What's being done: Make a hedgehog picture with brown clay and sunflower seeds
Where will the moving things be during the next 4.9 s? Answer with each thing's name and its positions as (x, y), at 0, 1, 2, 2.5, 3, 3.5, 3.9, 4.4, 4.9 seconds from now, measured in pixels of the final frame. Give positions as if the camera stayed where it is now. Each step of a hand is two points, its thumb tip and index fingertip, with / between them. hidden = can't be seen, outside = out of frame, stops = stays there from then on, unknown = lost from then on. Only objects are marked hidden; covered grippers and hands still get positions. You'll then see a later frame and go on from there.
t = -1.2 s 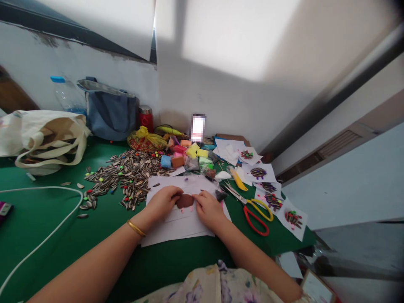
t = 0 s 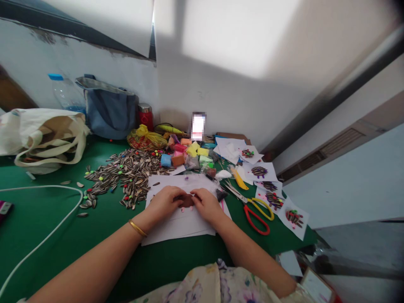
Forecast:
small brown clay strip: (193, 195) (204, 192) stops
left hand: (180, 202)/(188, 197) (184, 205)/(189, 195) (184, 203)/(191, 196) (188, 201)/(186, 198) (176, 191)/(181, 189) stops
right hand: (194, 198)/(189, 194) (199, 211)/(188, 205) (196, 211)/(191, 202) (194, 213)/(192, 199) (193, 214)/(191, 197) (180, 230)/(178, 204) (180, 229)/(176, 206) (179, 222)/(177, 201) (181, 231)/(178, 201)

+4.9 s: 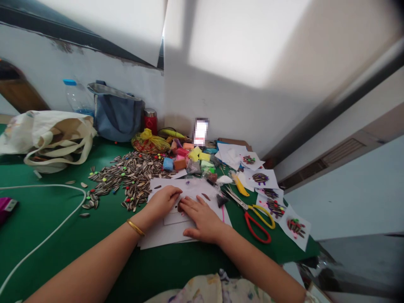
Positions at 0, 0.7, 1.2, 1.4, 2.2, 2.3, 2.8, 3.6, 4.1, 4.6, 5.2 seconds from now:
flat brown clay oval: (181, 206) (187, 206) (186, 206) (186, 206) (189, 205) stops
small brown clay strip: (206, 196) (205, 196) (188, 197) (189, 197) hidden hidden hidden hidden hidden hidden hidden
left hand: (178, 195)/(182, 193) (182, 200)/(187, 197) (182, 198)/(187, 196) (184, 199)/(188, 198) (185, 204)/(191, 200) (187, 204)/(192, 199) (191, 210)/(192, 203) (185, 205)/(188, 201) (186, 207)/(190, 200) stops
right hand: (182, 236)/(180, 205) (210, 197)/(209, 199) (194, 197)/(191, 198) (195, 197)/(192, 198) (198, 199)/(192, 199) (199, 200)/(193, 199) (200, 205)/(192, 198) (199, 205)/(189, 197) (199, 206)/(190, 198) (202, 207)/(192, 201) (204, 210)/(194, 199)

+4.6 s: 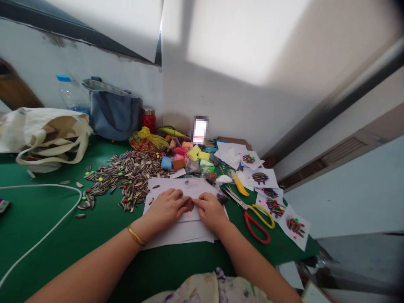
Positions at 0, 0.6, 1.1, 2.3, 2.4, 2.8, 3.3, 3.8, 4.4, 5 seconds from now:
left hand: (186, 209)/(191, 200) (186, 209)/(192, 199) (187, 209)/(191, 199) (186, 209)/(191, 200) (186, 209)/(192, 200) (187, 210)/(191, 200) (188, 210)/(191, 200) (182, 204)/(186, 199) (179, 209)/(186, 206) (179, 207)/(183, 208)
right hand: (201, 207)/(191, 200) (203, 210)/(193, 199) (201, 211)/(191, 200) (203, 213)/(193, 207) (203, 213)/(193, 207) (201, 212)/(192, 201) (202, 214)/(192, 204) (197, 211)/(191, 200) (192, 207)/(186, 197) (189, 207)/(184, 197)

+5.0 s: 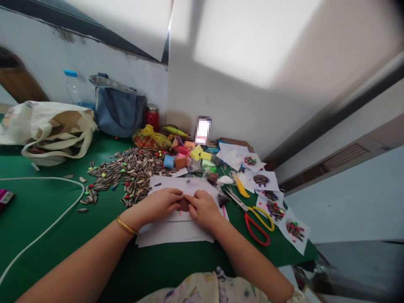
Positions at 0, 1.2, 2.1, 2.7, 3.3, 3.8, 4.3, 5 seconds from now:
left hand: (180, 206)/(184, 206) (174, 191)/(180, 191) (175, 195)/(178, 195) (175, 195)/(178, 195) (175, 194)/(178, 195) (175, 195)/(177, 195) (176, 195)/(179, 195) (179, 207)/(178, 196)
right hand: (190, 206)/(185, 196) (186, 208)/(180, 200) (186, 208)/(180, 200) (185, 222)/(183, 205) (181, 215)/(179, 203) (182, 215)/(181, 195) (189, 214)/(188, 194) (181, 212)/(180, 199)

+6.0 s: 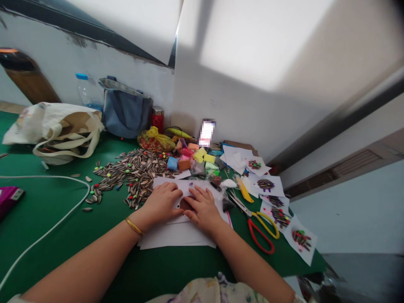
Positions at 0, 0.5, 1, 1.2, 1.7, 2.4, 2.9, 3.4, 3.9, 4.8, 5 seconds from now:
right hand: (185, 212)/(185, 199) (186, 211)/(186, 196) (184, 217)/(181, 206) (183, 218)/(181, 204) (181, 218)/(181, 200) (194, 212)/(191, 203) (191, 216)/(189, 202) (188, 219)/(191, 196) unknown

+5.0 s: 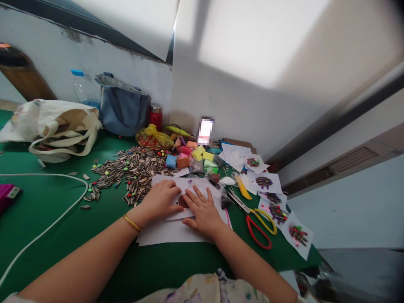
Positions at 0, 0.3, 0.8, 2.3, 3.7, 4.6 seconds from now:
small white hedgehog drawing card: (182, 212) (182, 212) (182, 212) (182, 212) (188, 205) (192, 213)
left hand: (182, 208)/(181, 196) (182, 207)/(181, 195) (182, 207)/(181, 195) (180, 207)/(180, 195) (182, 206)/(180, 193) (183, 197)/(187, 191)
right hand: (181, 222)/(183, 196) (182, 222)/(181, 200) (182, 220)/(180, 203) (179, 216)/(179, 198) (199, 198)/(197, 186) (199, 202)/(192, 192)

